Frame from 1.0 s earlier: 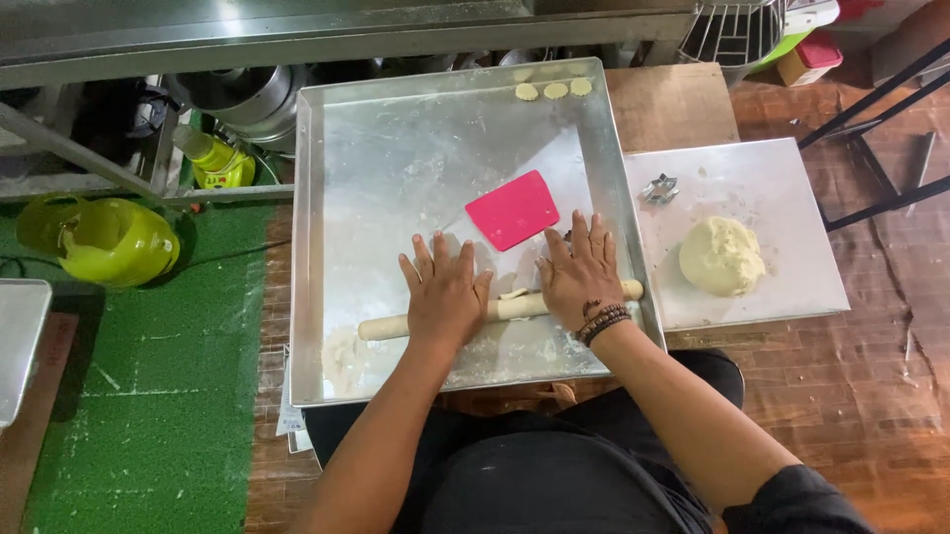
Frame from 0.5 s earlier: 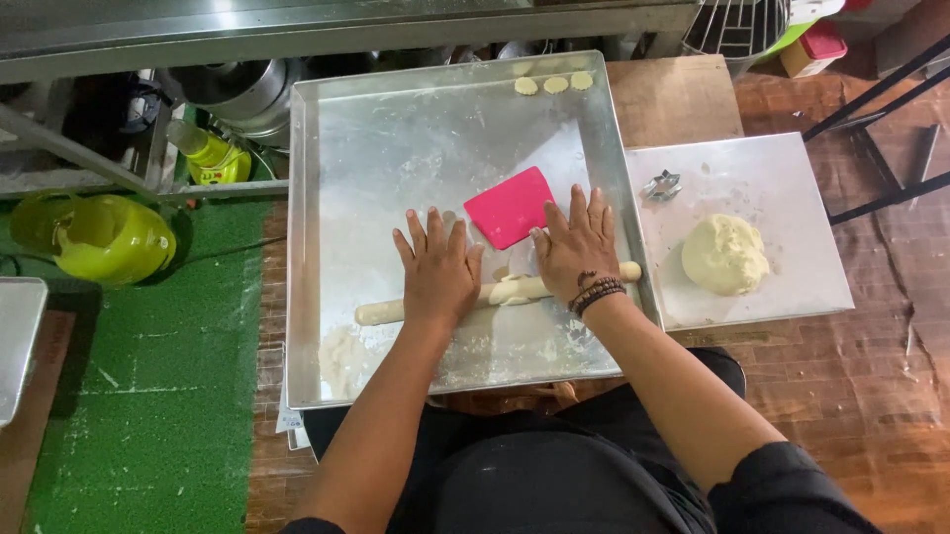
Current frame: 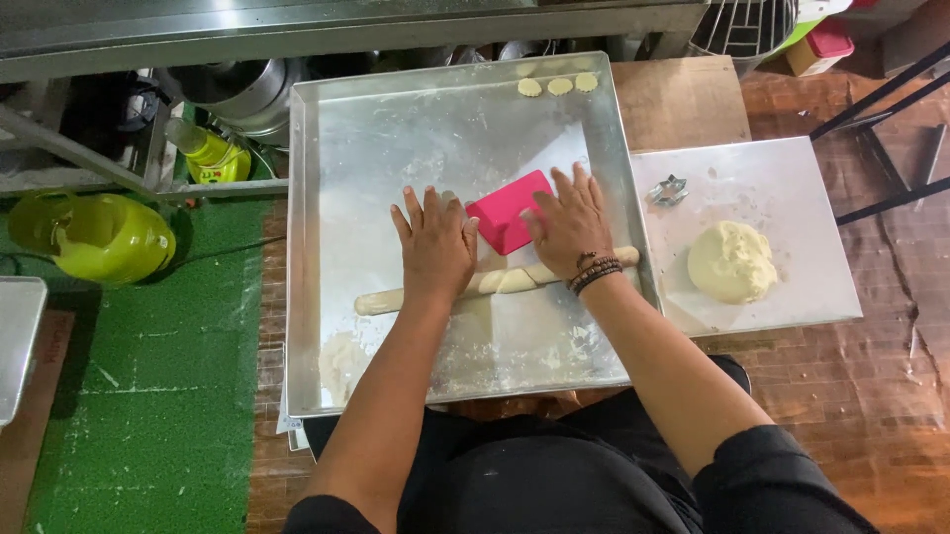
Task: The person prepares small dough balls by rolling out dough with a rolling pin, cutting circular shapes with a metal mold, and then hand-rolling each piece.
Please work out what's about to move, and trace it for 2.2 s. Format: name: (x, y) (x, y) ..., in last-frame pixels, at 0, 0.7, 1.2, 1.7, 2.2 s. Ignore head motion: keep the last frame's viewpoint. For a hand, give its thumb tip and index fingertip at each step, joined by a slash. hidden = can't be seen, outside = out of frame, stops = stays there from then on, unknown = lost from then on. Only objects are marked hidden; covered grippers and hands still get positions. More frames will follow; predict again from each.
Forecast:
wooden rolling pin: (497, 280) (499, 292) (501, 304) (502, 310) (503, 312)
small flattened piece of dough: (508, 279) (500, 291) (515, 292) (518, 304) (521, 316)
left hand: (473, 218)/(457, 205) (479, 236)/(460, 221) (488, 261)/(465, 243) (492, 272)/(470, 250) (498, 282)/(474, 252)
right hand: (524, 215)/(536, 197) (507, 287)/(514, 222) (517, 328)/(517, 242) (514, 299)/(529, 232) (503, 296)/(521, 224)

